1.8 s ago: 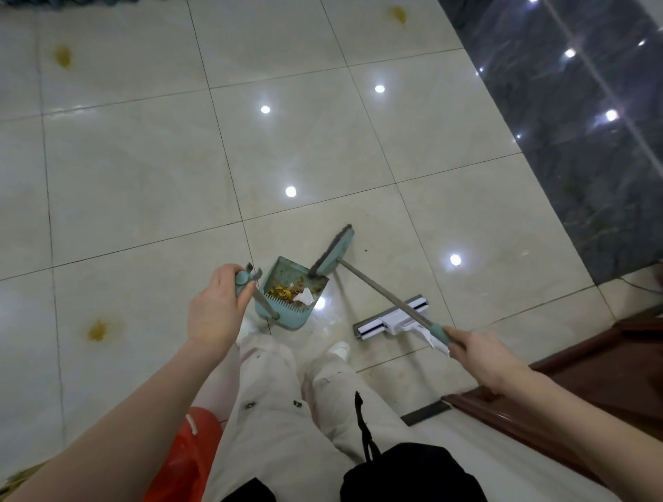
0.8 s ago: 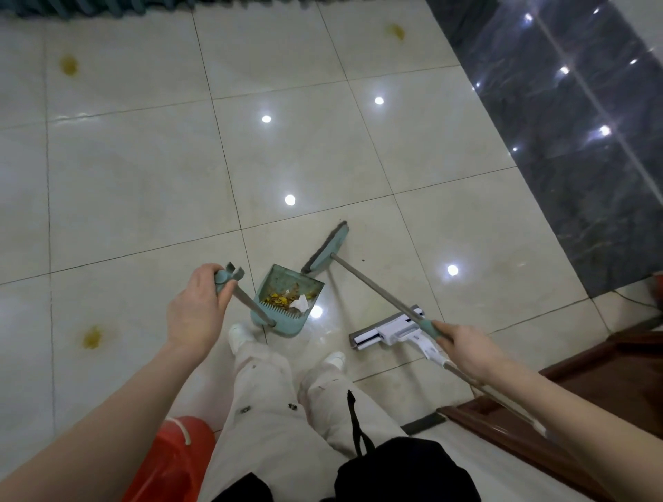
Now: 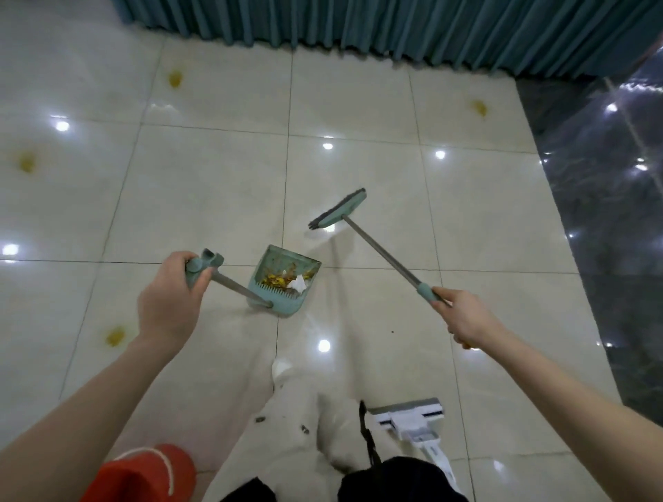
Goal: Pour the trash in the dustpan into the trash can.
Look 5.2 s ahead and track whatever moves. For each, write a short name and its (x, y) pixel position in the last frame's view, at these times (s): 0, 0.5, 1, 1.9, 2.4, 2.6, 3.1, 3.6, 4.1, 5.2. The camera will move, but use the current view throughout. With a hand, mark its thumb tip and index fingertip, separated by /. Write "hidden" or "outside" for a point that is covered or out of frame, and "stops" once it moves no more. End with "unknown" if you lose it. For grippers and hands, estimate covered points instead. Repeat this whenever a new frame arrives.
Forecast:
teal broom with metal handle: (377, 247) (286, 167) (167, 174) (9, 206) outside outside outside outside outside outside
teal long-handled dustpan: (278, 284) (219, 218) (167, 238) (28, 315) outside outside outside outside outside outside
left hand: (205, 270)/(190, 263) (147, 243)/(125, 243) (81, 318)/(47, 339) outside outside outside outside outside outside outside
right hand: (434, 296)/(428, 289) (353, 178)/(348, 181) (255, 138)/(243, 144) (80, 112)/(57, 130) outside outside outside outside outside outside

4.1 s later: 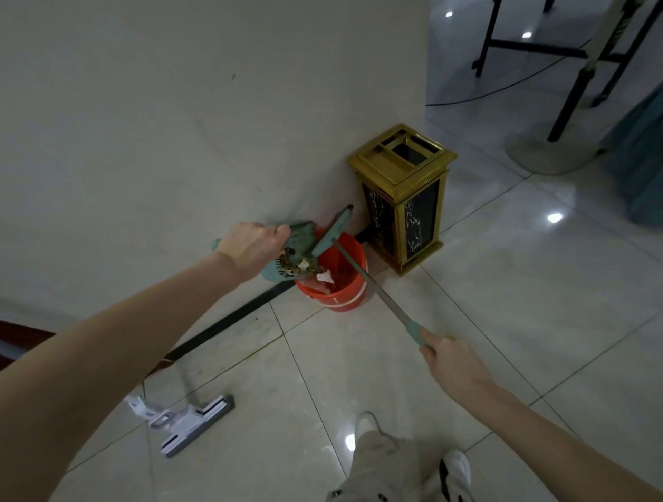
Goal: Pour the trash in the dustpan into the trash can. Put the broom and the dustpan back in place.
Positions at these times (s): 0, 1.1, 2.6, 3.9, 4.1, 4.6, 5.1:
teal broom with metal handle: (365, 275) (350, 289) (364, 301) (330, 324) (291, 342) (252, 375) (275, 363)
teal long-handled dustpan: (288, 257) (296, 265) (306, 285) (184, 417) (133, 440) (76, 451) (201, 374)
left hand: (282, 244)/(276, 233) (296, 246)/(290, 235) (273, 268)/(275, 257) (164, 319)/(143, 310) (131, 341)/(113, 333) (137, 366)/(126, 357) (233, 340)/(228, 331)
right hand: (422, 343)/(415, 322) (406, 353)/(397, 329) (428, 373)/(418, 349) (417, 378)/(405, 348) (369, 381)/(361, 357) (304, 388)/(310, 379) (302, 331)/(300, 331)

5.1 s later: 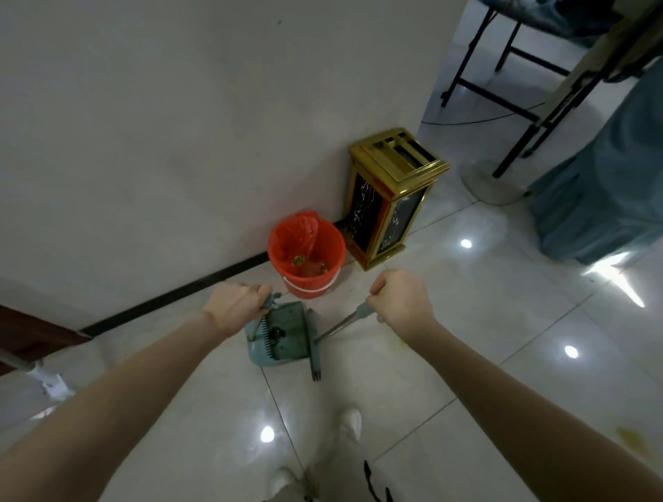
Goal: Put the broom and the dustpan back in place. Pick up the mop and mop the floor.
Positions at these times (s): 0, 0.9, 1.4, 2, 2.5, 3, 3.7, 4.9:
teal broom with metal handle: (334, 330) (328, 238) (318, 217) (339, 203) (332, 193) (332, 204) (267, 216) hidden
teal long-handled dustpan: (278, 333) (305, 258) (302, 254) (316, 257) (313, 254) (302, 254) (237, 261) hidden
left hand: (270, 305)/(262, 295) (318, 242)/(333, 239) (330, 236)/(344, 220) (351, 239)/(343, 228) (342, 233)/(342, 227) (346, 237)/(353, 212) (175, 211)/(173, 200) outside
right hand: (372, 299)/(373, 299) (335, 203)/(347, 202) (334, 175)/(345, 177) (344, 170)/(353, 170) (331, 166)/(341, 167) (335, 177)/(351, 168) (193, 169)/(188, 149) outside

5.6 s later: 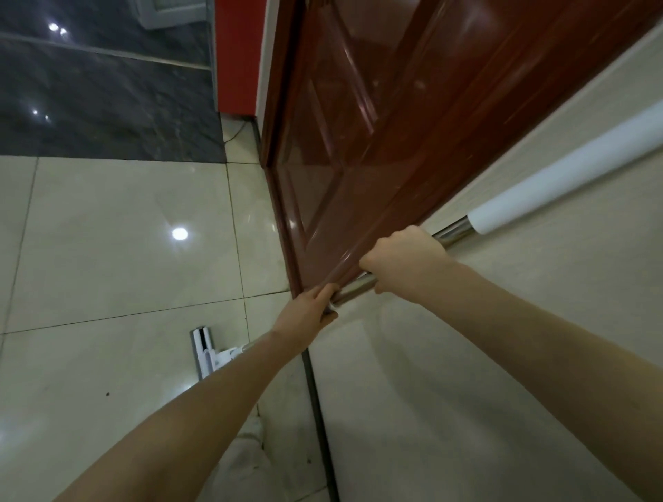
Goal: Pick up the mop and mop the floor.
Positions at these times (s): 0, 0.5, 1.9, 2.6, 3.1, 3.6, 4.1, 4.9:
white sponge mop with metal pole: (350, 291) (313, 266) (133, 330) (134, 341) (87, 291) (5, 203) outside outside
left hand: (337, 311)/(337, 290) (289, 290)/(292, 266) (106, 344)/(128, 316) (149, 358)/(142, 351) (88, 290)/(80, 281) outside outside outside
right hand: (372, 279)/(370, 266) (319, 256)/(327, 244) (121, 378)/(125, 360) (169, 424)/(164, 383) (102, 333)/(93, 304) outside outside (37, 28)/(16, 23)

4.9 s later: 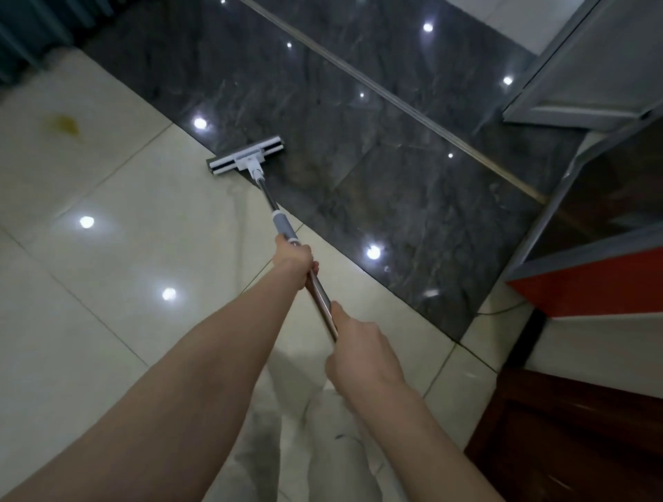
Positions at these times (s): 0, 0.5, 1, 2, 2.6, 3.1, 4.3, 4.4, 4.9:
white sponge mop with metal pole: (286, 229) (212, 195) (98, 203) outside outside outside outside outside outside
left hand: (303, 254)/(291, 238) (247, 220)/(232, 209) (147, 229)/(135, 221) (22, 79)/(15, 80) outside (34, 92)/(19, 88) outside outside (10, 73)/outside
right hand: (346, 346)/(332, 298) (299, 312)/(271, 260) (141, 268)/(133, 240) outside/(3, 56) outside (8, 82)/(4, 64) outside outside outside

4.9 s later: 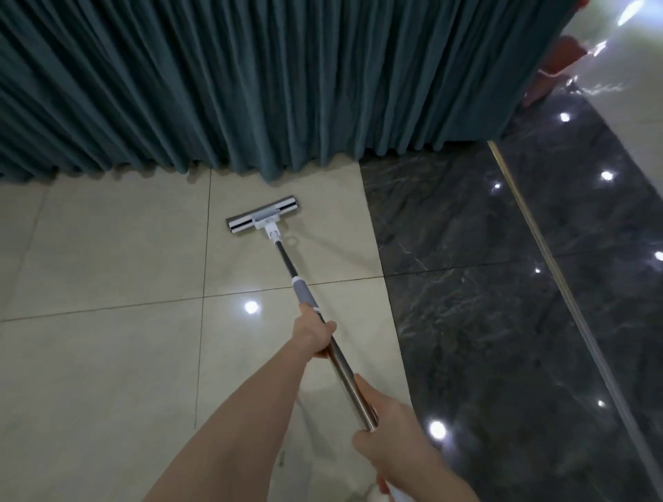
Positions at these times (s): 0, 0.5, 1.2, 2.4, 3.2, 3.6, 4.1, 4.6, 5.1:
white sponge mop with metal pole: (306, 296) (344, 391) (288, 271) (234, 444) outside outside outside outside outside
left hand: (330, 325)/(315, 311) (370, 412)/(350, 394) (305, 299)/(292, 287) (278, 429)/(263, 426) (23, 434)/(17, 435) outside outside outside outside
right hand: (356, 433)/(349, 370) outside (328, 377)/(316, 330) outside outside outside outside outside outside

